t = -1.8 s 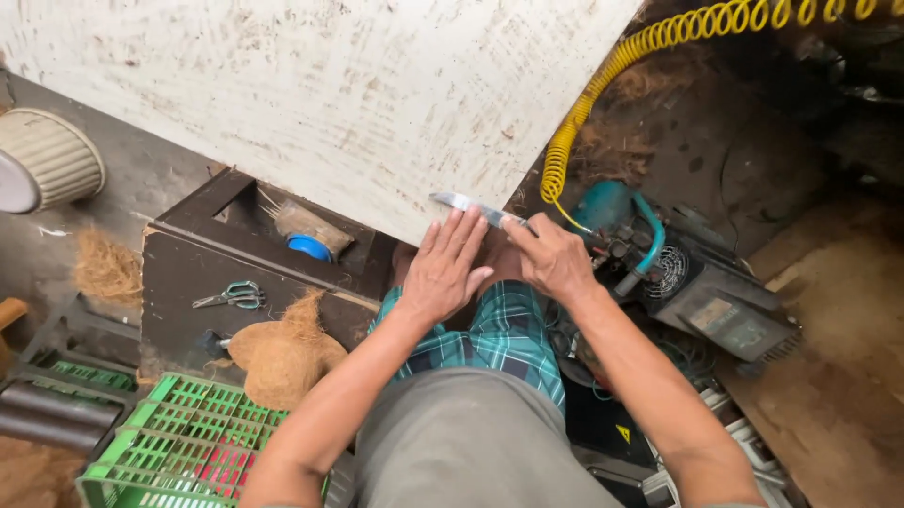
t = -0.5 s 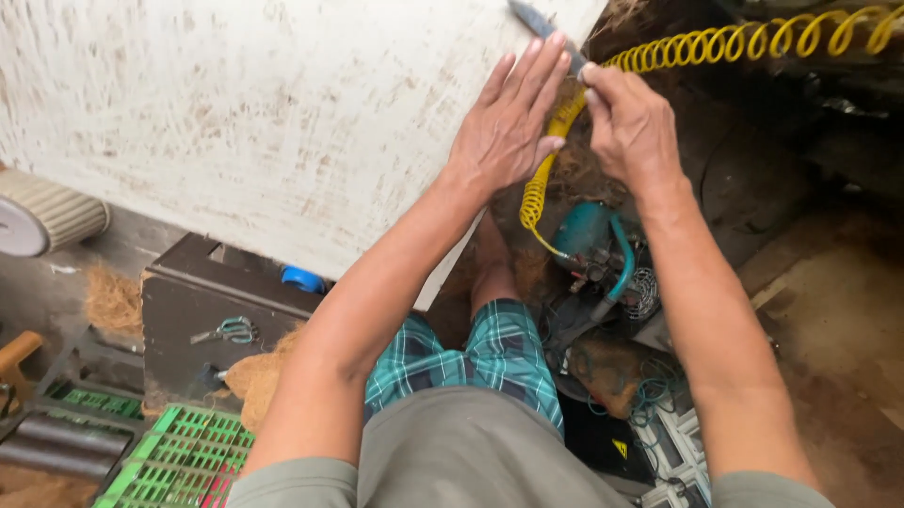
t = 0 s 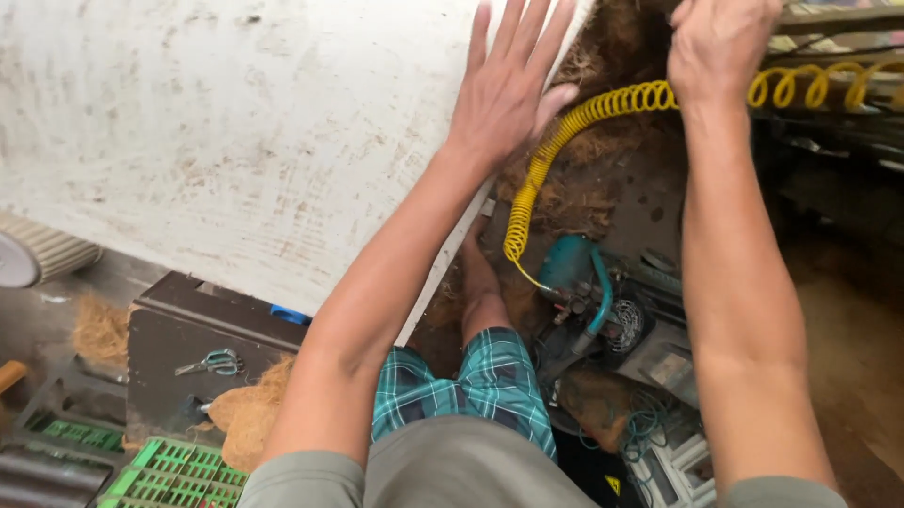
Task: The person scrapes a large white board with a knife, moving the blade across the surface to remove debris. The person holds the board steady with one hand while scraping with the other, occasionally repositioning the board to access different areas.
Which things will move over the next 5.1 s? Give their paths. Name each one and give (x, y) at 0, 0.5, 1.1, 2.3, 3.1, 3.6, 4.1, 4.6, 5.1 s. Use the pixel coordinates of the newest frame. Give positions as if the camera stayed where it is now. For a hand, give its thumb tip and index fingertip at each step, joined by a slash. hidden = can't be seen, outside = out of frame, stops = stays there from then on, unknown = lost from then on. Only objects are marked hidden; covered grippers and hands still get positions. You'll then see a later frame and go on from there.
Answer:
steel-bladed knife: (621, 61) (732, 12) (669, 253) (465, 331) (716, 156) (782, 6) outside outside (674, 6)
left hand: (576, 83)/(561, 4) (391, 185)/(389, 202) (497, 259)/(496, 249) (407, 323)/(445, 287) (370, 266)/(335, 225) (330, 148)/(253, 100) (320, 142)/(229, 88) (327, 136)/(239, 73) (332, 134)/(245, 69)

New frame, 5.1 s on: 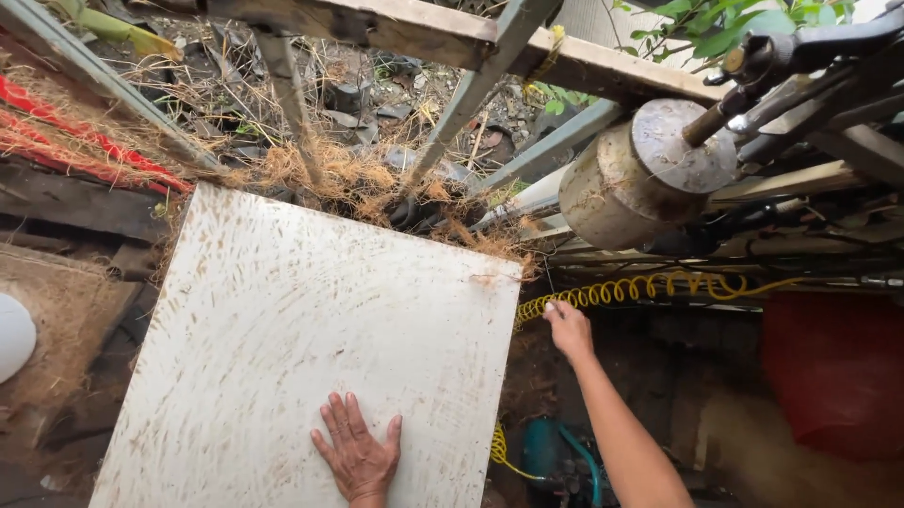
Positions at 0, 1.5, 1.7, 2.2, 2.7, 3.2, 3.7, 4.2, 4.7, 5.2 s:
steel-bladed knife: (554, 296) outside outside (489, 484) (509, 411) (510, 354) (570, 307) (563, 323) (522, 304) (520, 294)
left hand: (397, 415)/(348, 394) outside outside outside/(489, 484) (511, 440)/(504, 403) (410, 387)/(386, 363) (418, 397)/(380, 369) stops
right hand: (550, 306)/(549, 311) outside outside (508, 503)/(504, 495) (523, 423)/(520, 417) (527, 356)/(522, 352) (578, 306)/(571, 300) (573, 335)/(565, 318) (540, 304)/(521, 290) (544, 301)/(526, 287)

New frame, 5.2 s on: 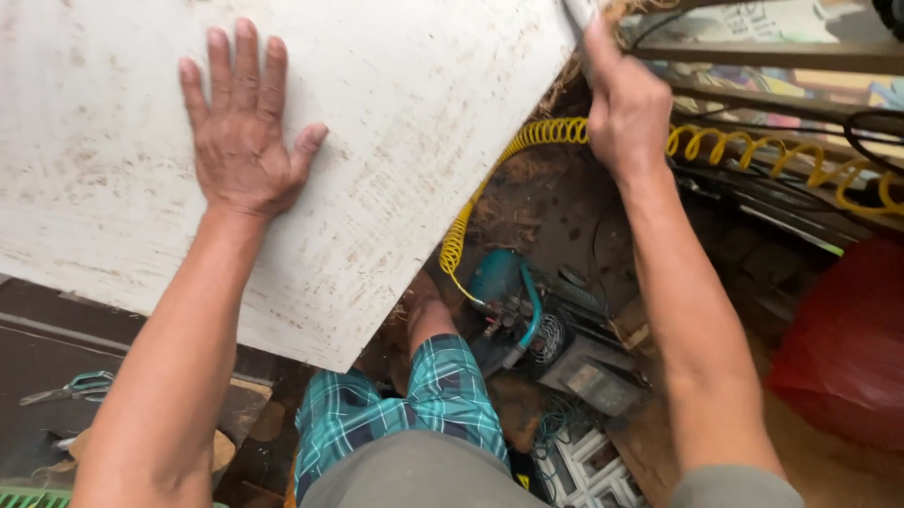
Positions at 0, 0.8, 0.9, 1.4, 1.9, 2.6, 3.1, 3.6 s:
steel-bladed knife: (581, 31) (601, 14) (573, 65) (570, 31) (550, 73) (486, 156) (492, 136) (424, 257)
right hand: (612, 69)/(600, 15) (616, 51)/(611, 1) (605, 68)/(592, 24) (599, 73)/(590, 30) (562, 117)/(540, 91) (522, 194)/(495, 156) (527, 181)/(498, 148) (475, 264)/(436, 235)

